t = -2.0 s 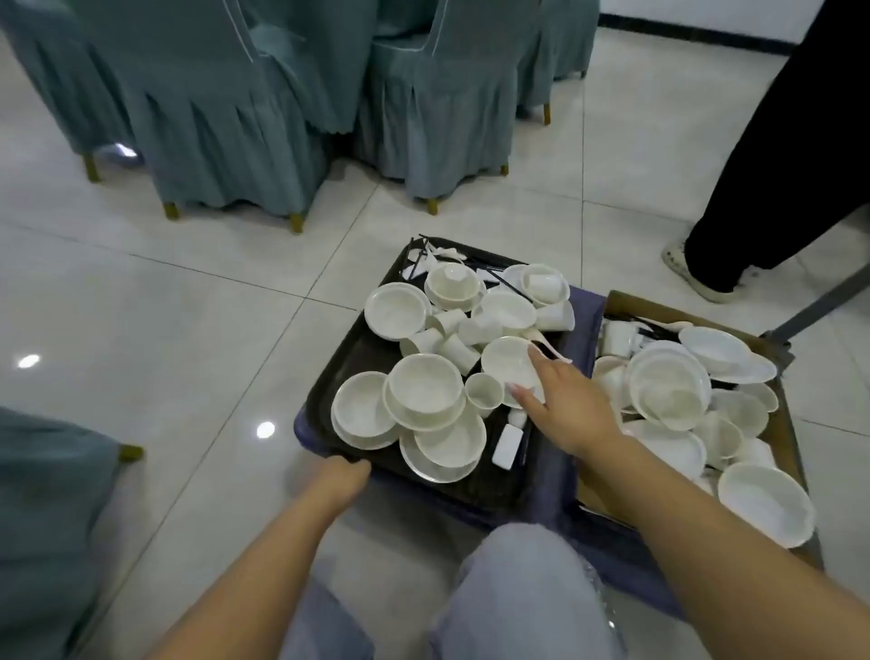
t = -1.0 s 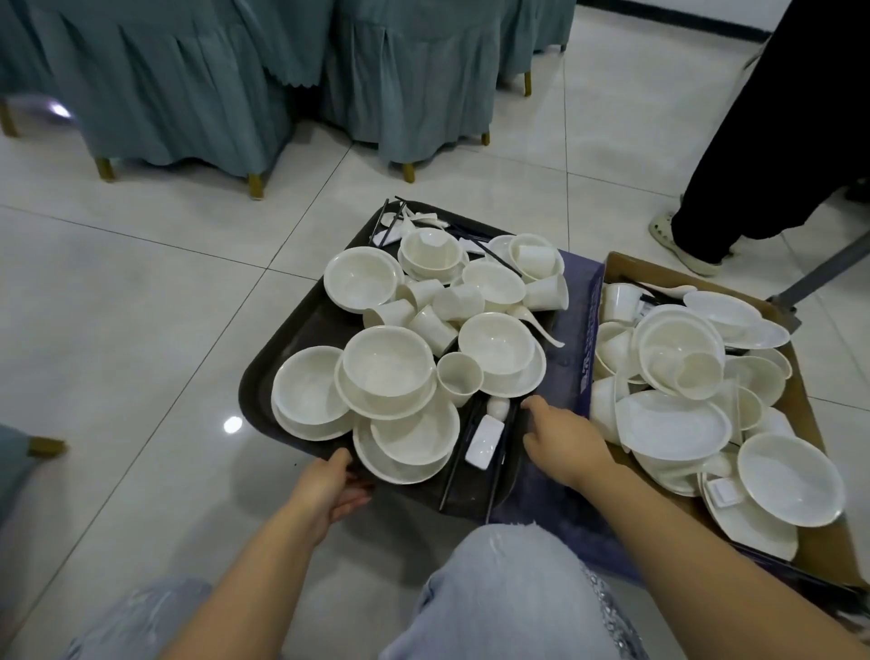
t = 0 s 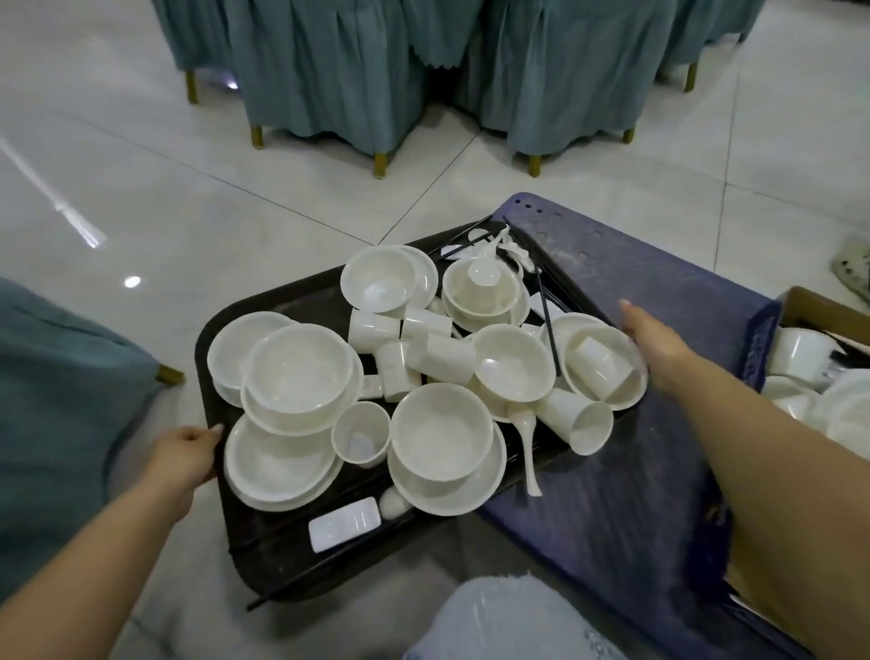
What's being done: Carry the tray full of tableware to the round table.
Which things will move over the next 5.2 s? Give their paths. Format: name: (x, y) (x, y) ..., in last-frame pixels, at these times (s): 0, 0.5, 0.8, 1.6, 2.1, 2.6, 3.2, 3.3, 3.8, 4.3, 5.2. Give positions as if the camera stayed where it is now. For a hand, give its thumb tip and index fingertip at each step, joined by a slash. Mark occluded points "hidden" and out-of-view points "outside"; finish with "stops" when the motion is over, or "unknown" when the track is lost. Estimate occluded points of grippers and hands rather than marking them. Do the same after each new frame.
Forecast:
dark serving tray of tableware: (415, 401) (407, 394) (368, 353) hidden hidden hidden hidden hidden hidden hidden hidden
white bowl on saucer: (443, 441) (419, 441) (379, 425) hidden hidden hidden hidden hidden hidden hidden hidden
pair of black chopsticks: (353, 555) (300, 551) (158, 598) hidden hidden hidden hidden hidden hidden hidden hidden
white rectangular chopstick rest: (344, 524) (297, 517) (160, 535) hidden hidden hidden hidden hidden hidden hidden hidden
white ceramic spoon: (396, 502) (355, 501) (265, 512) hidden hidden hidden hidden hidden hidden hidden hidden
white ceramic cup: (362, 434) (332, 423) (245, 390) hidden hidden hidden hidden hidden hidden hidden hidden
left hand: (221, 424)/(224, 443) (178, 404)/(180, 410) (26, 346)/(36, 354) unknown
right hand: (618, 300)/(611, 324) (619, 311)/(604, 327) (678, 279)/(666, 279) unknown

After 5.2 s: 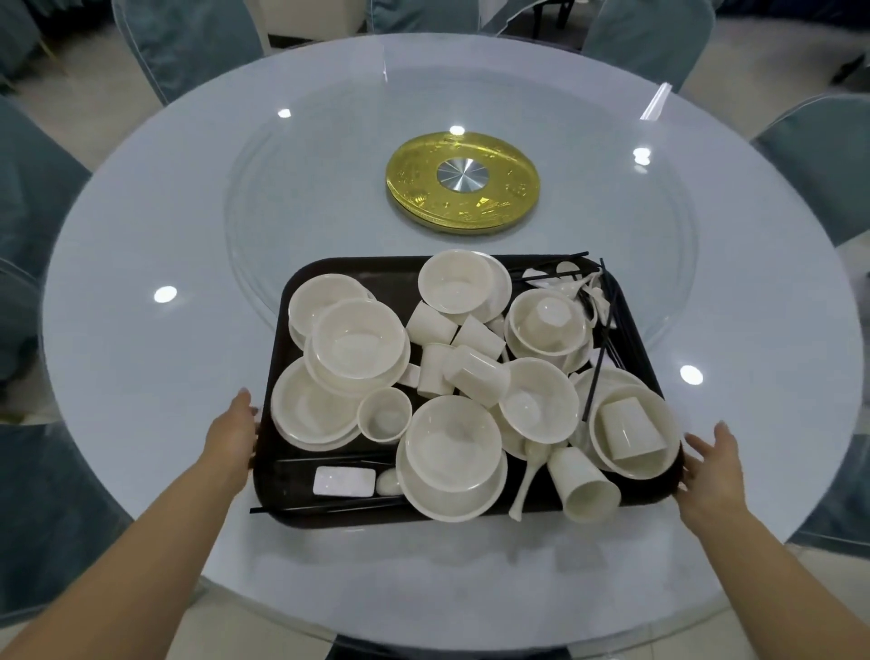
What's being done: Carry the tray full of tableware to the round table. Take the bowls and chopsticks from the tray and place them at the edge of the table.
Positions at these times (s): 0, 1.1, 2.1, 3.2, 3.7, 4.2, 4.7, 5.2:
dark serving tray of tableware: (462, 388) (469, 358) (478, 257) (489, 254) stops
white bowl on saucer: (453, 450) (457, 419) (472, 290) (484, 291) stops
pair of black chopsticks: (360, 505) (379, 469) (417, 334) (428, 336) stops
white rectangular chopstick rest: (344, 482) (354, 450) (388, 316) (403, 322) stops
white ceramic spoon: (390, 483) (398, 452) (423, 319) (439, 322) stops
white ceramic cup: (385, 415) (392, 386) (419, 266) (436, 271) stops
left hand: (245, 390)/(266, 409) (290, 462)/(329, 464) (358, 337)/(367, 350) (508, 454)/(527, 487) (566, 443)/(588, 473) (651, 424)/(662, 451) (594, 409)/(601, 428) (532, 371)/(522, 371)
right hand: (715, 424)/(680, 432) (634, 463)/(608, 468) (610, 335)/(599, 337) (675, 469)/(661, 470) (720, 449)/(703, 452) (799, 385)/(783, 391) (752, 359)/(737, 366) (628, 372)/(604, 359)

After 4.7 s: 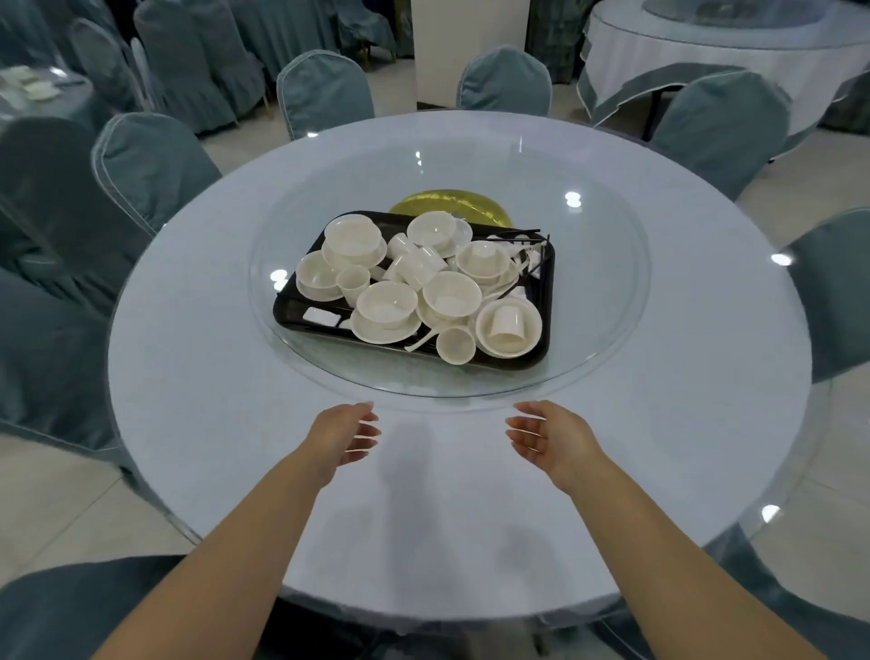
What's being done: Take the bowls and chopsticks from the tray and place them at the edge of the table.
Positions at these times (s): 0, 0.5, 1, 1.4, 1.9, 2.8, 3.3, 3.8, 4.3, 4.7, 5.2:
white bowl on saucer: (386, 309) (386, 309) (386, 309) (386, 309) (466, 314) (474, 346) (411, 409) (335, 441) (311, 441) stops
pair of black chopsticks: (340, 335) (340, 335) (340, 335) (340, 335) (340, 335) (340, 335) (340, 335) (340, 335) (340, 335) (340, 335) (444, 367)
left hand: (371, 404)/(377, 422) (362, 369)/(364, 370) (381, 365)/(383, 373) (405, 344)/(406, 362) (459, 346)/(467, 362) (450, 377)/(457, 377) (374, 433)/(384, 437) (298, 471)/(302, 470) (270, 469)/(272, 450) (262, 413)/(271, 400) (399, 364)/(400, 360)
right hand: (526, 409)/(512, 412) (443, 397)/(450, 388) (476, 411)/(468, 384) (527, 410)/(519, 373) (554, 392)/(565, 362) (573, 373)/(571, 360) (443, 400)/(438, 392) (369, 434)/(365, 429) (350, 428)/(348, 431) (416, 386)/(413, 391) (478, 343)/(469, 340)

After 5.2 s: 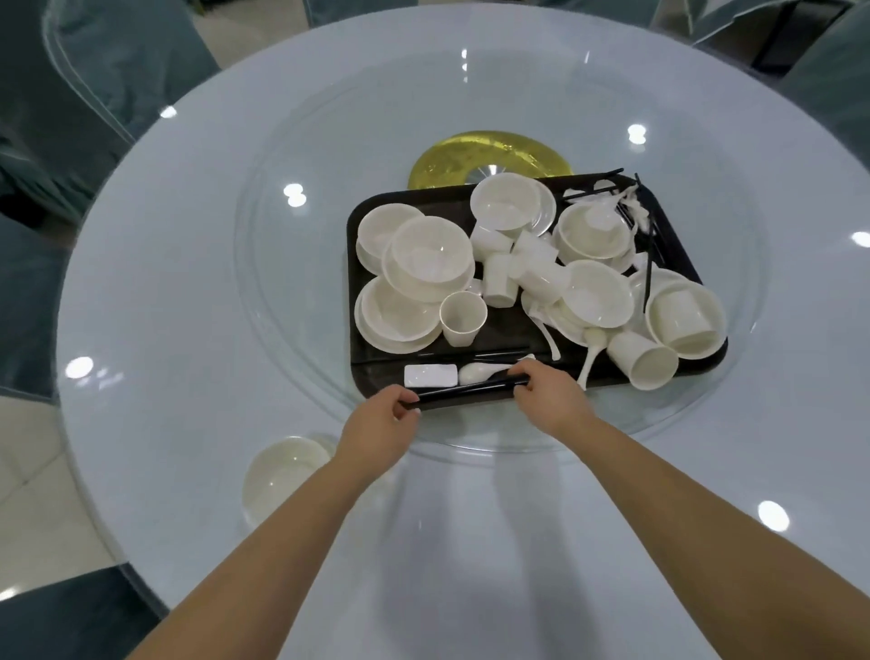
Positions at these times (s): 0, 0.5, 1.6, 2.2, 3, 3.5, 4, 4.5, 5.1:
pair of black chopsticks: (469, 391) (488, 389) (473, 419) (443, 448) (437, 472) (494, 451) (494, 403) (485, 404) (478, 479)
white rectangular chopstick rest: (431, 376) (431, 376) (431, 376) (431, 376) (431, 376) (431, 376) (432, 376) (430, 376) (417, 455)
left hand: (412, 406)/(414, 397) (431, 407)/(430, 385) (419, 461)/(412, 470) (418, 500)/(429, 505) (432, 502)/(440, 501) (421, 449)/(421, 446) (408, 385)/(407, 373) (406, 383)/(405, 365) (383, 455)/(390, 433)
right hand: (521, 385)/(508, 375) (512, 391)/(514, 384) (484, 416)/(477, 399) (440, 416)/(428, 418) (417, 471)/(415, 456) (479, 408)/(470, 416) (470, 385)/(461, 379) (456, 388)/(450, 373) (443, 456)/(441, 443)

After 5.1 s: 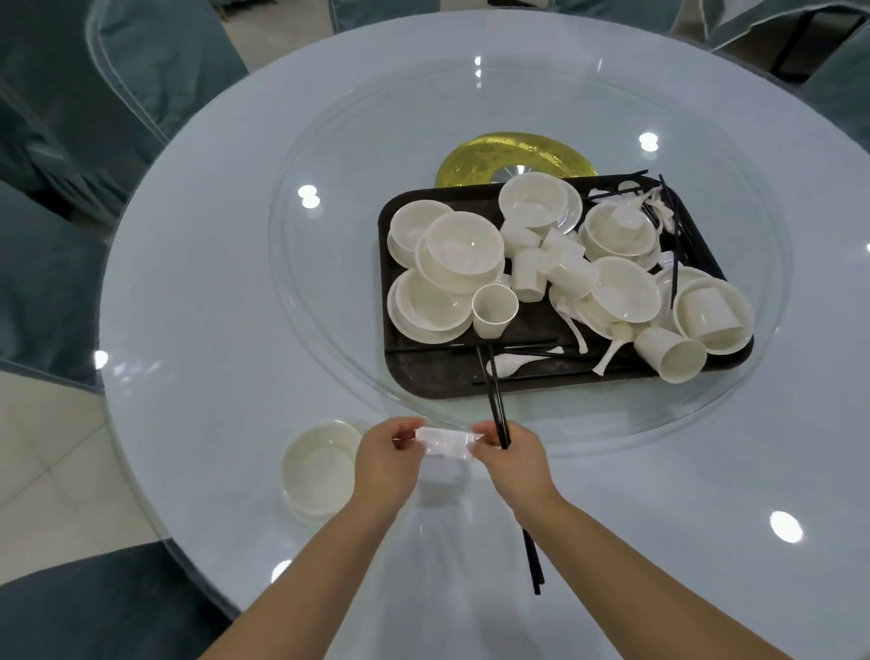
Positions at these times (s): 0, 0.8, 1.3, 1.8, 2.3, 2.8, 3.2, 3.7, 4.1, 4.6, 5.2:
pair of black chopsticks: (510, 465) (479, 539) (459, 553) (446, 557) stops
white rectangular chopstick rest: (447, 442) (426, 509) stops
white ceramic spoon: (517, 362) (517, 362) (517, 362) (517, 362) (517, 362) (517, 362) (517, 362) (511, 366) (500, 351) (425, 422) (386, 485)
left hand: (415, 441)/(423, 420) (399, 528)/(411, 522) (399, 533)/(416, 520) (396, 541)/(415, 531) (386, 533)/(387, 506) (358, 518)/(363, 524) (425, 461)/(428, 476) (447, 448)/(455, 458) (451, 446)/(462, 454) (417, 436)/(446, 452) (388, 505)/(394, 528)
right hand: (474, 443)/(472, 431) (465, 512)/(457, 491) (443, 531)/(453, 514) (447, 534)/(455, 518) (445, 502)/(456, 489) (420, 471)/(418, 466) (533, 388)/(525, 372) (532, 364)/(524, 356) (512, 357)/(519, 357) (425, 431)/(427, 437) (393, 492)/(386, 495)

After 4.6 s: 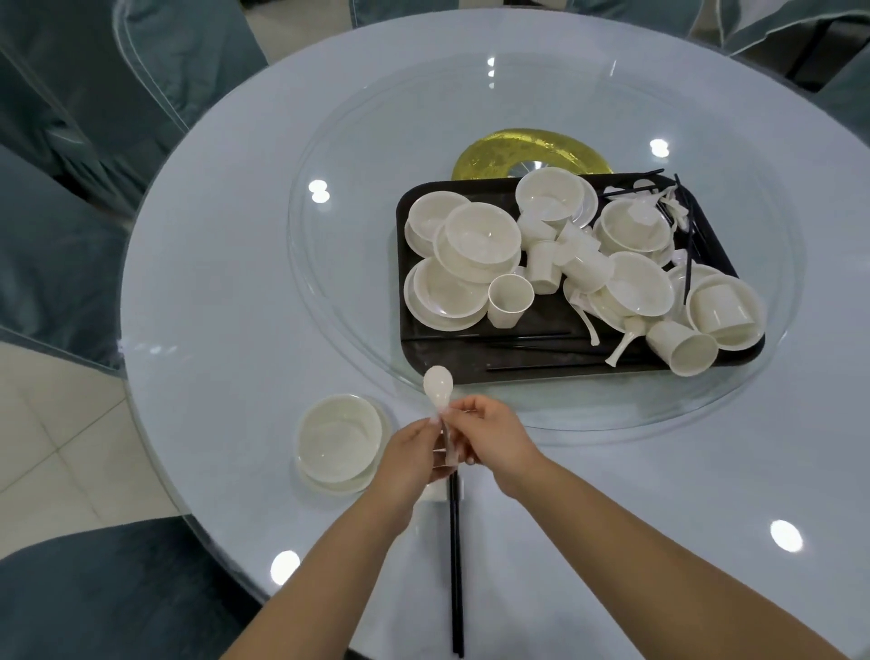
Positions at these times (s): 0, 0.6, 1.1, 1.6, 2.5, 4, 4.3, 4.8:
white ceramic spoon: (442, 403) (401, 463) (422, 500) (419, 497) (422, 507) stops
white ceramic cup: (508, 299) (508, 299) (508, 299) (508, 299) (508, 299) (417, 422) stops
left hand: (435, 415)/(461, 431) (404, 481)/(410, 502) (431, 513)/(423, 537) (420, 507)/(412, 540) (439, 402)/(438, 421) (396, 443)/(395, 417) (389, 425)/(394, 418) (369, 397)/(366, 388)
right hand: (443, 411)/(444, 417) (409, 469)/(401, 472) (433, 510)/(425, 523) (437, 506)/(430, 518) (521, 340)/(516, 343) (441, 432)/(423, 413) (428, 425)/(420, 410) (542, 426)/(545, 403)

